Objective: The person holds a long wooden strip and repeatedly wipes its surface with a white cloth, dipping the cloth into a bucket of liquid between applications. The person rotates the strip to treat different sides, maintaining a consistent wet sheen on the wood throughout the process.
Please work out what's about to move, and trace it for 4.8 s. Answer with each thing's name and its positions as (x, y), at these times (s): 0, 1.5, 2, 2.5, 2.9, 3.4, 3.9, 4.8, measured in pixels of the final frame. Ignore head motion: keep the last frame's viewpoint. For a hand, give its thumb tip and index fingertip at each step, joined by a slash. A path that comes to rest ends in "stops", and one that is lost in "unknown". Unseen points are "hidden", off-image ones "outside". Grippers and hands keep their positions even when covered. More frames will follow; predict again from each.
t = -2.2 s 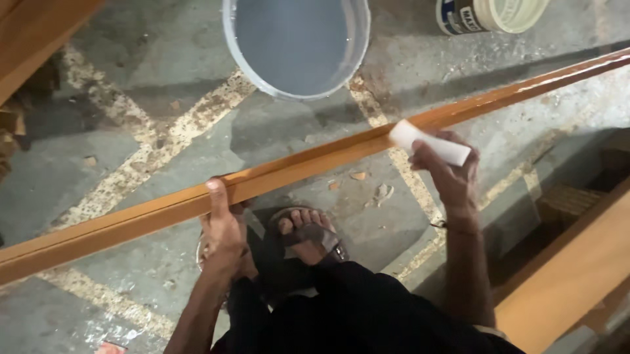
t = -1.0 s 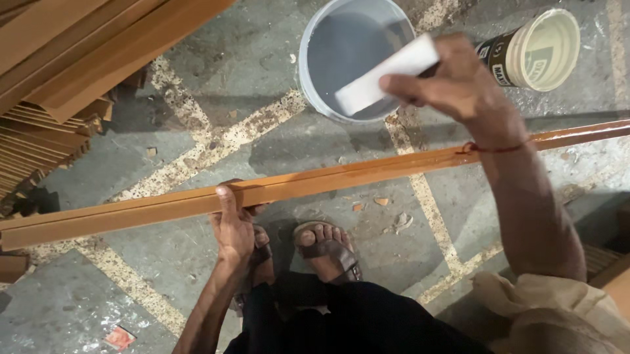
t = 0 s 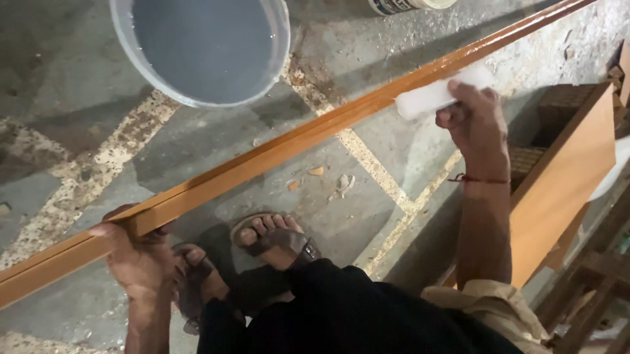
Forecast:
long brown angled strip: (305, 136) (295, 151) (300, 148) (300, 148) (299, 149) (283, 157) (266, 167) (264, 168)
white foam wiping pad: (443, 93) (381, 128) (425, 94) (407, 94) (392, 101) (364, 113) (327, 134) (321, 177)
left hand: (91, 230)/(133, 212) (93, 240)/(125, 221) (97, 242)/(131, 219) (101, 245)/(136, 220) (99, 243)/(137, 220) (103, 244)/(138, 219) (111, 241)/(143, 216) (128, 227)/(161, 206)
right hand: (457, 81)/(447, 85) (381, 127)/(388, 113) (417, 100)/(429, 88) (393, 101)/(401, 100) (382, 106)/(398, 110) (351, 115)/(357, 119) (311, 138)/(317, 139) (319, 188)/(313, 169)

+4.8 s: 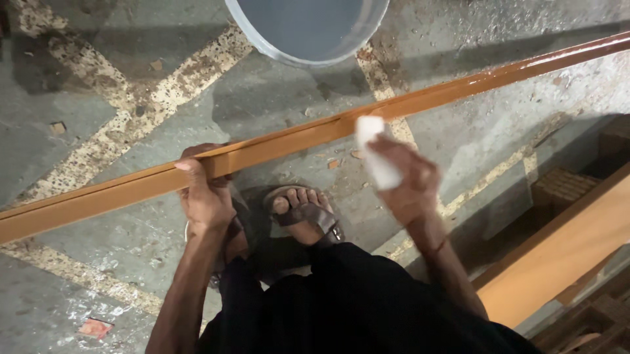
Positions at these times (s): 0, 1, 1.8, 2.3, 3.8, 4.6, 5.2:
long brown angled strip: (320, 132) (369, 112) (377, 105) (374, 108) (332, 123) (396, 109) (365, 122)
white foam wiping pad: (377, 152) (560, 98) (560, 83) (544, 64) (380, 105) (365, 128) (432, 113)
left hand: (181, 163)/(211, 149) (184, 153)/(214, 141) (196, 143)/(221, 133) (199, 145)/(229, 137) (282, 126)/(304, 131) (289, 133)/(307, 132) (286, 135)/(306, 130)
right hand: (371, 163)/(372, 141) (537, 94)/(549, 94) (549, 84)/(541, 90) (530, 66)/(536, 69) (374, 113)/(376, 110) (369, 129)/(361, 118) (413, 120)/(416, 109)

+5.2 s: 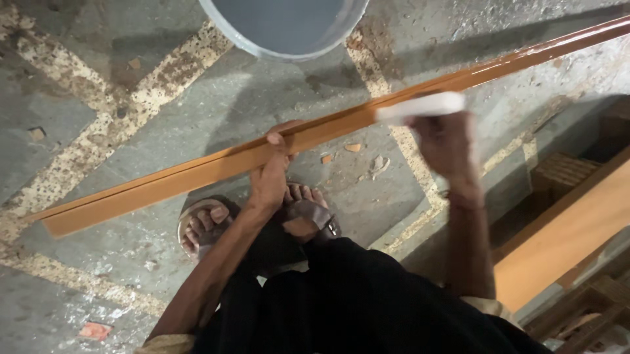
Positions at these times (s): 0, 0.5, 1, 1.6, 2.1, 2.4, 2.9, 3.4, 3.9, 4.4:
long brown angled strip: (354, 119) (352, 117) (354, 115) (361, 116) (346, 117) (360, 113) (356, 114) (348, 86) (293, 63) (205, 99)
white foam wiping pad: (421, 107) (488, 98) (422, 117) (459, 105) (406, 121) (431, 114) (436, 107) (462, 112) outside outside
left hand: (274, 137)/(296, 130) (262, 134)/(290, 135) (259, 135)/(273, 136) (254, 137)/(266, 134) (252, 138)/(270, 140) (257, 133)/(272, 135) (256, 134)/(270, 132) (173, 154)/(184, 123) outside outside
right hand: (402, 115)/(405, 104) (471, 97)/(477, 90) (408, 106)/(411, 101) (446, 97)/(463, 90) (393, 126)/(409, 110) (410, 109)/(427, 100) (418, 101)/(433, 93) (445, 107)/(455, 96) outside outside

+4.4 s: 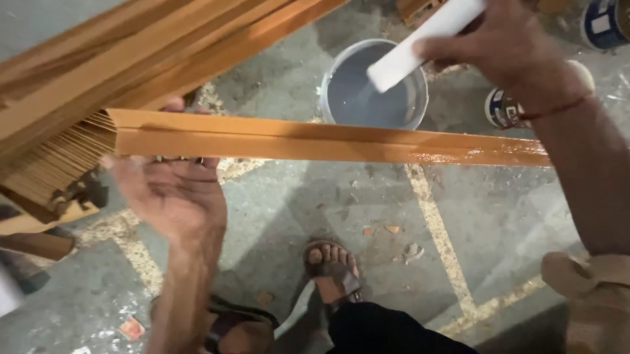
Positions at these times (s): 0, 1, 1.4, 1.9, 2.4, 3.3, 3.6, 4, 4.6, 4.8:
long brown angled strip: (369, 145) (337, 178) (321, 179) (331, 174) (328, 175) (322, 174) (325, 175) (331, 167) (351, 179) (225, 155)
white foam wiping pad: (423, 41) (263, 104) (176, 134) (188, 127) (220, 147) (252, 143) (145, 122) (287, 130) (178, 184) (215, 190)
left hand: (123, 158)/(147, 117) (187, 175)/(201, 155) (197, 174)/(201, 151) (207, 173)/(211, 153) (209, 178)/(213, 158) (203, 174)/(209, 160) (199, 173)/(208, 152) (199, 172)/(205, 151) (194, 181)/(198, 157) (191, 177)/(198, 158)
right hand: (426, 50)/(430, 34) (270, 129)/(257, 106) (186, 160)/(178, 130) (186, 154)/(186, 127) (236, 165)/(224, 141) (248, 157)/(242, 131) (157, 155)/(156, 118) (292, 149)/(280, 126) (197, 215)/(172, 171) (221, 214)/(194, 176)

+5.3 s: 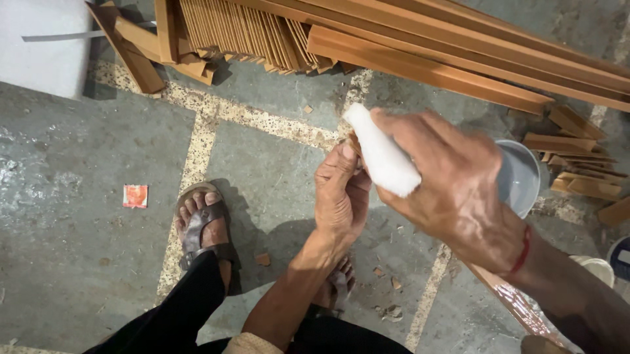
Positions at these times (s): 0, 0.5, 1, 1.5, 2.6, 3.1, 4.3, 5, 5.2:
long brown angled strip: (482, 273) (474, 263) (464, 247) (489, 270) (476, 256) (475, 263) (465, 250) (478, 260) (493, 274)
white foam wiping pad: (382, 151) (410, 155) (480, 188) (407, 155) (475, 157) (404, 187) (429, 146) (575, 195) (524, 203)
left hand: (344, 151)/(363, 151) (349, 151)/(364, 151) (345, 157)/(364, 146) (349, 156)/(367, 143) (352, 159)/(367, 143) (353, 161)/(366, 141) (349, 158)/(361, 142) (335, 159)/(347, 142) (338, 156)/(359, 144)
right hand: (370, 170)/(380, 133) (391, 182)/(388, 133) (449, 202)/(448, 175) (402, 174)/(407, 130) (439, 184)/(440, 152) (402, 204)/(393, 180) (403, 171)/(399, 141) (564, 207)/(577, 189) (522, 207)/(524, 194)

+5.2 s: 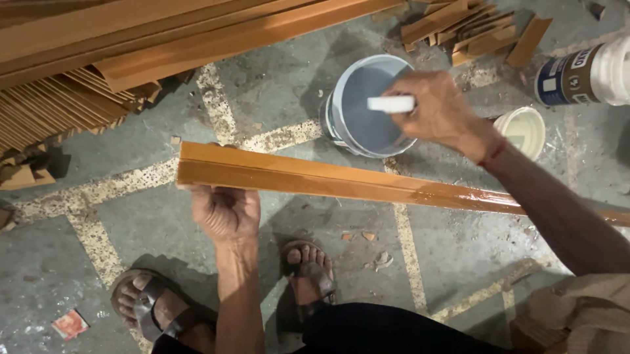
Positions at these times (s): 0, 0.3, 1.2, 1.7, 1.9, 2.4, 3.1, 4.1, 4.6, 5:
long brown angled strip: (394, 188) (382, 188) (303, 172) (232, 149) (202, 149) (286, 167) (190, 154) (257, 160) (291, 168) (282, 172)
white foam wiping pad: (391, 103) (455, 42) (344, 175) (273, 183) (252, 171) (332, 171) (232, 163) (315, 183) (354, 172) (338, 183)
left hand: (186, 183)/(206, 153) (179, 187)/(210, 159) (190, 177)/(211, 173) (197, 176)/(208, 168) (194, 175)/(207, 168) (187, 176)/(200, 165) (183, 179)/(194, 163) (185, 177)/(193, 164) (181, 182)/(200, 170) (179, 181)/(197, 174)
right hand: (392, 108)/(386, 96) (448, 57)/(448, 58) (342, 191)/(334, 161) (268, 183)/(256, 154) (262, 177)/(250, 151) (334, 200)/(316, 171) (246, 170)/(237, 142) (327, 198)/(316, 159) (346, 209)/(321, 165) (353, 206)/(331, 159)

